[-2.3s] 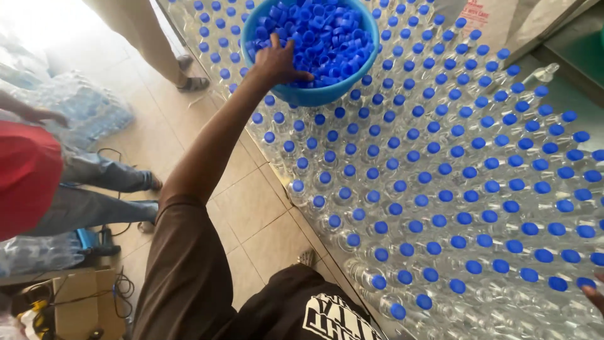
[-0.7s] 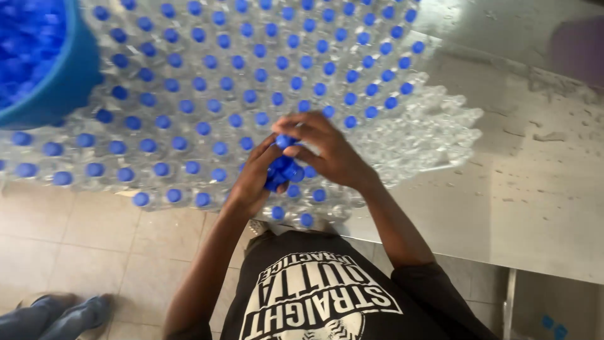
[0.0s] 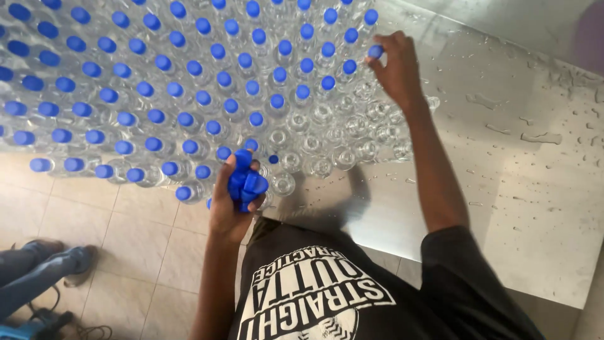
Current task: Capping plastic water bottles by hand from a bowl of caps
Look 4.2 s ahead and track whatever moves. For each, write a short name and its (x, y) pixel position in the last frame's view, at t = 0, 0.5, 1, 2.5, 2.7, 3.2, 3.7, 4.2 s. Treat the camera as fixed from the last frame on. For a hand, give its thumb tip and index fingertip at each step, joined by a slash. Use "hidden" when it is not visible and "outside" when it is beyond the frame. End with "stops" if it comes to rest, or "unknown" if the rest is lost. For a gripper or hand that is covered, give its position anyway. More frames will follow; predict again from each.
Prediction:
handful of blue bottle caps: (245, 181) (285, 199) (299, 210) (259, 229) (256, 221) (254, 224) (231, 236) (240, 231)
blue bottle cap: (376, 52) (374, 51) (371, 55) (364, 55) stops
blue bottle cap: hidden hidden hidden hidden hidden (270, 205) (262, 168) (260, 168)
left hand: (230, 159)/(248, 157) (275, 175)/(292, 174) (293, 185)/(310, 188) (244, 209)/(267, 189) (240, 202)/(259, 188) (244, 202)/(260, 194) (217, 216)/(230, 208) (228, 210)/(244, 204)
right hand: (366, 60)/(373, 38) (366, 58)/(365, 45) (369, 47)/(369, 47) (279, 130)/(272, 117) (270, 218)/(260, 195) (269, 217)/(259, 193) (256, 172)/(257, 163) (252, 175)/(256, 159)

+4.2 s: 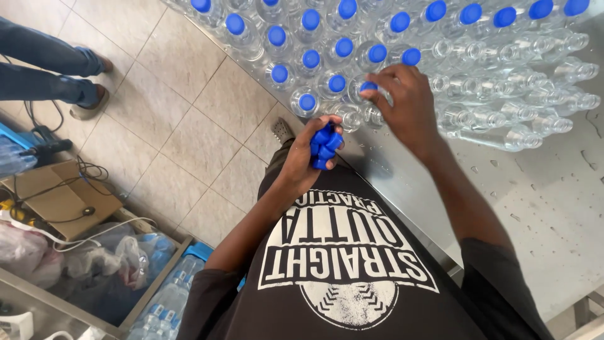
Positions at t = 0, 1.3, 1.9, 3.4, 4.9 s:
handful of blue bottle caps: (325, 146) (330, 139) (317, 148) (338, 163) (333, 155)
left hand: (325, 118)/(339, 121) (329, 110)/(337, 115) (318, 118)/(338, 118) (353, 138)/(365, 130) (345, 144)/(374, 130)
right hand: (363, 93)/(367, 76) (351, 138)/(353, 118) (348, 121)/(349, 106) (402, 93)/(401, 86) (378, 112)/(379, 105)

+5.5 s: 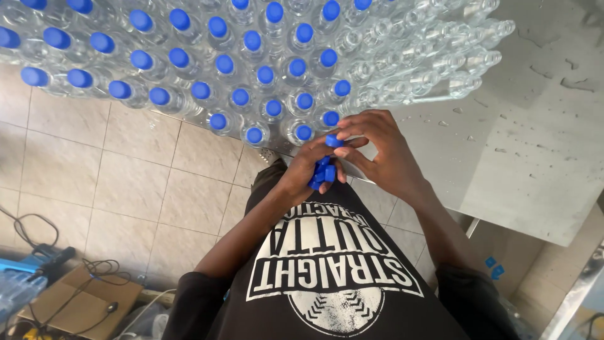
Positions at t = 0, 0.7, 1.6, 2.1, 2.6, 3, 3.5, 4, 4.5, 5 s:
handful of blue bottle caps: (323, 173) (351, 165) (355, 166) (346, 167) (343, 164) (355, 157) (342, 161) (351, 158) (347, 155) (347, 153)
blue bottle cap: (335, 141) (353, 34) stops
blue bottle cap: hidden hidden (373, 143) (365, 69) (362, 69) (367, 65) stops
blue bottle cap: hidden hidden hidden hidden hidden (371, 126) (372, 98) (379, 96) stops
left hand: (338, 143)/(354, 134) (340, 127)/(353, 145) (364, 136)/(365, 120) (343, 135)/(356, 138) (353, 138)/(354, 136) (357, 120)/(371, 133) (346, 144)/(354, 132) (357, 141)/(362, 112) (349, 123)/(360, 118) (353, 133)/(360, 113)
right hand: (336, 150)/(337, 133) (344, 45)/(343, 28) (382, 136)/(369, 116) (357, 81)/(359, 59) (355, 70)/(355, 61) (370, 135)/(366, 112) (368, 98)/(365, 91) (379, 122)/(370, 96) (389, 37)/(387, 12) (375, 24)/(372, 17)

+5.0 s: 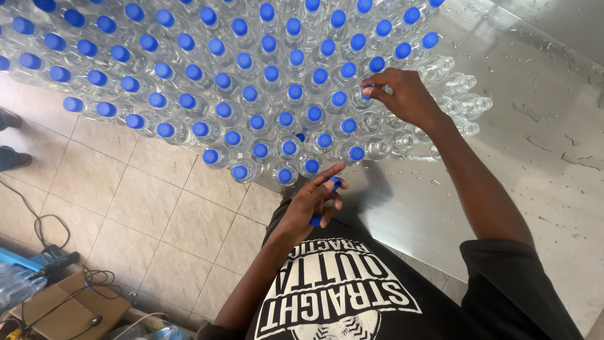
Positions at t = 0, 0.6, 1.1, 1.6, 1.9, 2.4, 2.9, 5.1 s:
blue bottle cap: hidden (347, 172) (379, 127) (374, 118) stops
blue bottle cap: hidden (324, 211) (338, 213) (353, 202) (380, 167) (378, 143) (383, 146) (385, 145)
left hand: (330, 184)/(342, 166) (341, 173)/(353, 164) (354, 170)/(366, 163) (349, 206)/(350, 173) (386, 171)/(378, 156) (385, 147)/(390, 132) (351, 148)/(349, 136) unknown
right hand: (363, 92)/(363, 86) (367, 96)/(368, 81) (374, 140)/(376, 122) (371, 123)/(371, 114) (372, 119)/(370, 110) (400, 157)/(394, 148) (373, 154)/(384, 135) unknown

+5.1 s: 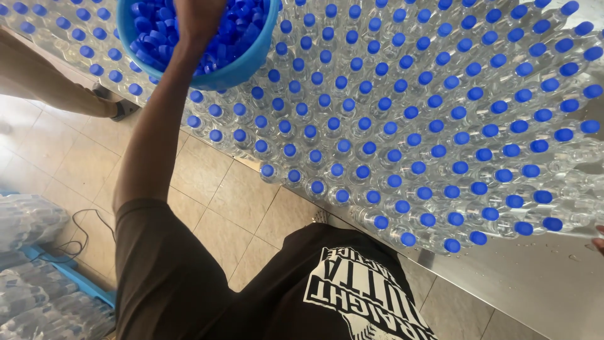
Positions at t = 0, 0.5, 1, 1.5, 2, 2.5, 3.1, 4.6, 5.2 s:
handful of blue bottle caps: hidden (298, 55) (508, 251) (527, 274) (531, 264) (529, 258) (542, 275) (555, 283) (589, 284)
blue bottle cap: hidden hidden hidden (546, 162) (542, 159) (566, 162) stops
blue bottle cap: hidden hidden hidden hidden hidden hidden (559, 184) (578, 188) (578, 188)
blue bottle cap: hidden hidden hidden hidden hidden hidden hidden (570, 214) (592, 215)

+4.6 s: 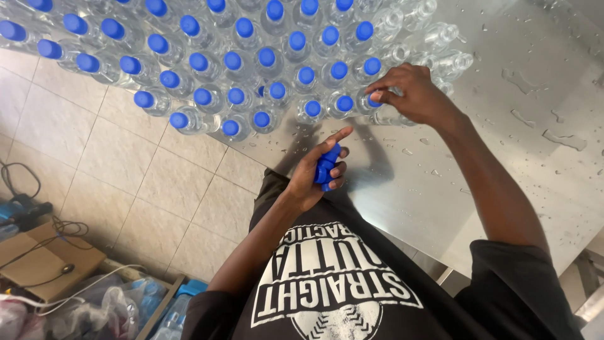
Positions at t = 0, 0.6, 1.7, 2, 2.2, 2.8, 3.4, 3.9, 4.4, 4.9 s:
handful of blue bottle caps: (327, 167) (347, 166) (342, 155) (352, 159) (356, 155) (348, 146) (359, 151) (361, 162) (341, 166) (350, 162)
blue bottle cap: hidden (369, 133) (396, 12) stops
blue bottle cap: hidden hidden (364, 123) (379, 124) (403, 84) (425, 2) (434, 0) (434, 0) (434, 0) hidden
blue bottle cap: hidden hidden hidden hidden hidden hidden (377, 124) (407, 89) (404, 42) (399, 47)
left hand: (334, 141)/(351, 130) (363, 137)/(373, 145) (358, 121)/(368, 120) (369, 123)/(377, 132) (370, 112)/(385, 120) (358, 118)/(364, 118) (374, 116)/(382, 101) (365, 111)/(384, 113) (342, 123)/(355, 131) (351, 119)/(365, 127)
right hand: (370, 96)/(368, 90) (374, 145)/(363, 126) (389, 17)/outside (370, 135)/(368, 125) (401, 103)/(395, 84) outside (394, 94)/(388, 82) (404, 87)/(399, 77) (391, 51)/(390, 37) (391, 46)/(391, 39)

